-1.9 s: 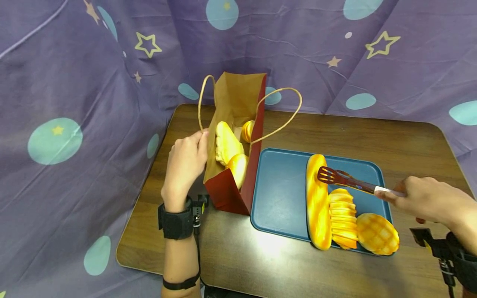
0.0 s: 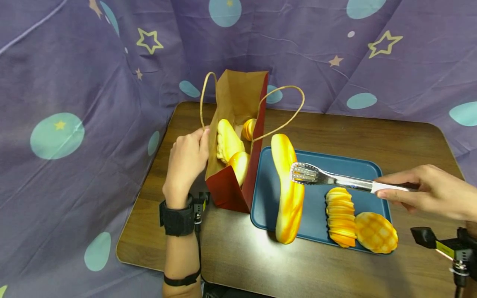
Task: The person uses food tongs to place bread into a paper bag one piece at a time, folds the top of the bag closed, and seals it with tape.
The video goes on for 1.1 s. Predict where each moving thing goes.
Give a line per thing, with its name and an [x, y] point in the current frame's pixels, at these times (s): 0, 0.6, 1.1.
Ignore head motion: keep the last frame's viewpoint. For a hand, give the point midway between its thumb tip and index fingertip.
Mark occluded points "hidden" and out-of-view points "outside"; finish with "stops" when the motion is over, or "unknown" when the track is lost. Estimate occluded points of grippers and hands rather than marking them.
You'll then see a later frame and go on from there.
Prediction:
metal food tongs: [350, 182] [352, 179] [348, 157]
long baguette: [290, 189] [280, 172] [280, 140]
right hand: [383, 192] [384, 185] [377, 166]

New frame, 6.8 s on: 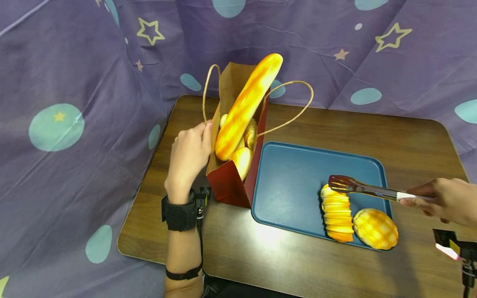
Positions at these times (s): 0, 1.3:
metal food tongs: [375, 191] [361, 159]
ridged sliced bread loaf: [337, 213] [296, 177]
right hand: [410, 200] [401, 178]

